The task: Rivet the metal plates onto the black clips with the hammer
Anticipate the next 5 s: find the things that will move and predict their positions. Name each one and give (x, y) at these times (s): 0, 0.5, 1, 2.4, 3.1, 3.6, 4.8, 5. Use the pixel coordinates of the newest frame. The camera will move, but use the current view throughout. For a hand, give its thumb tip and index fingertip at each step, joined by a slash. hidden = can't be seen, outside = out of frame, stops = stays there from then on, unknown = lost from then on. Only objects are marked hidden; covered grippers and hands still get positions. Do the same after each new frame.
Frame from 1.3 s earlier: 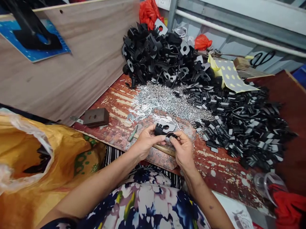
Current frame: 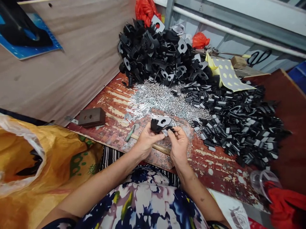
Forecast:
large black clip with round hole: (162, 123) (158, 118) (157, 134) (143, 141) (139, 155) (132, 155) (137, 140) (137, 140)
small black clip lever: (168, 131) (173, 130) (172, 135) (143, 149) (134, 169) (125, 167) hidden hidden
left hand: (166, 136)/(160, 125) (162, 128)/(158, 122) (157, 140)/(153, 147) (143, 152)/(144, 154) (144, 171)/(135, 174) (135, 166)/(123, 175) (130, 142)/(135, 146) (130, 142)/(135, 146)
right hand: (169, 131)/(171, 130) (174, 130)/(175, 129) (174, 137)/(170, 133) (168, 130)/(169, 134) (140, 172)/(145, 170) (142, 146)/(142, 150) (138, 147)/(137, 151) (139, 148)/(137, 152)

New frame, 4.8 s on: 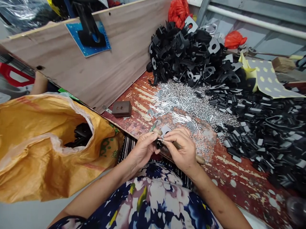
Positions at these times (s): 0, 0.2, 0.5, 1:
large black clip with round hole: (164, 134) (164, 134) (162, 133) (155, 143)
left hand: (159, 134)/(161, 139) (159, 134)/(161, 139) (158, 133)/(158, 138) (160, 148)/(158, 144)
right hand: (166, 140)/(165, 144) (166, 141)/(164, 144) (164, 143)/(159, 147) (162, 140)/(161, 144)

